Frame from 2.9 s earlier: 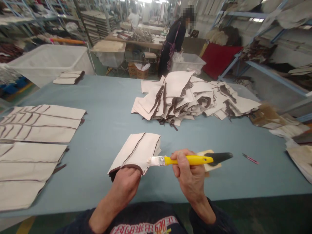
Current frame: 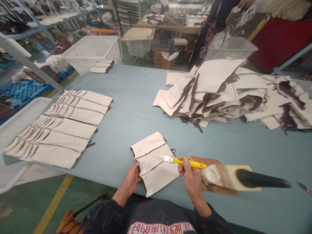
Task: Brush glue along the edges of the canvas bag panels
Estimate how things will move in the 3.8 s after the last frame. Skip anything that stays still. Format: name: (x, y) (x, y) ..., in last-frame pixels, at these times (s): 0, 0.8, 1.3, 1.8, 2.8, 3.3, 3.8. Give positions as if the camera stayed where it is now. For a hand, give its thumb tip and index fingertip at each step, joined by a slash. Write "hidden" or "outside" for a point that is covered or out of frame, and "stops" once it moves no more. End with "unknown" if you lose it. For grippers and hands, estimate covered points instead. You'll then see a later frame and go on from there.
yellow-handled glue brush: (183, 162) (188, 159) (194, 162) (207, 175) (196, 176) (191, 171) (195, 170)
cream canvas bag panel with brown trim: hidden (161, 162) (166, 181) (168, 182) (157, 152) (159, 149) (158, 148)
right hand: (185, 157)/(179, 160) (187, 155)/(179, 159) (191, 159)/(182, 161) (198, 168)/(190, 169) (189, 167)/(183, 175) (188, 163)/(181, 170) (195, 162)/(186, 171)

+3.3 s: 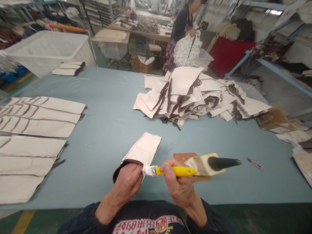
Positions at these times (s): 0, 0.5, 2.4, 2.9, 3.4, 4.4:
yellow-handled glue brush: (170, 171) (173, 169) (171, 156) (177, 174) (177, 180) (177, 193)
cream canvas bag panel with brown trim: (140, 155) (139, 154) (147, 173) (147, 179) (153, 175) (143, 159)
left hand: (141, 171)/(143, 177) (140, 171)/(143, 176) (140, 165)/(141, 169) (141, 171)/(143, 173) (143, 171)/(145, 177) (140, 172)/(143, 180)
right hand: (166, 164)/(161, 172) (172, 162)/(166, 171) (165, 154)/(158, 156) (168, 167)/(160, 172) unknown

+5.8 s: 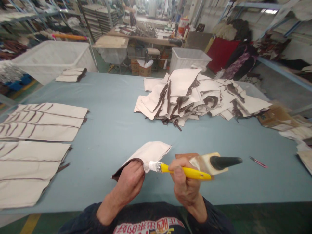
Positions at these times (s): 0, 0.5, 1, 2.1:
yellow-handled glue brush: (178, 171) (174, 173) (172, 172) (158, 158)
cream canvas bag panel with brown trim: (145, 157) (144, 157) (145, 158) (143, 172)
left hand: (143, 171)/(147, 177) (142, 172)/(147, 177) (142, 172)/(147, 176) (139, 165)/(143, 163)
right hand: (172, 167)/(165, 173) (171, 167)/(166, 174) (173, 164)/(166, 172) (156, 153)/(151, 158)

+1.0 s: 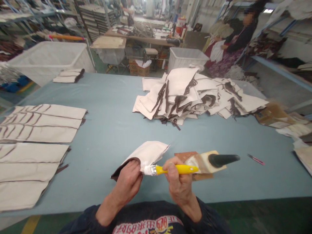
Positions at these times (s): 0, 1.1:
yellow-handled glue brush: (170, 170) (156, 156)
cream canvas bag panel with brown trim: (144, 157) (141, 170)
left hand: (141, 170)/(146, 175) (138, 163)/(142, 162)
right hand: (171, 162)/(164, 170) (154, 151)/(150, 157)

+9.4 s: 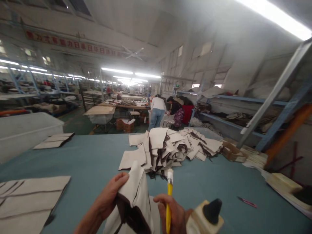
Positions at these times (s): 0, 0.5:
yellow-handled glue brush: (169, 200) (156, 216)
cream canvas bag panel with brown trim: (134, 203) (122, 218)
right hand: (157, 206)/(153, 203) (143, 221)/(145, 214)

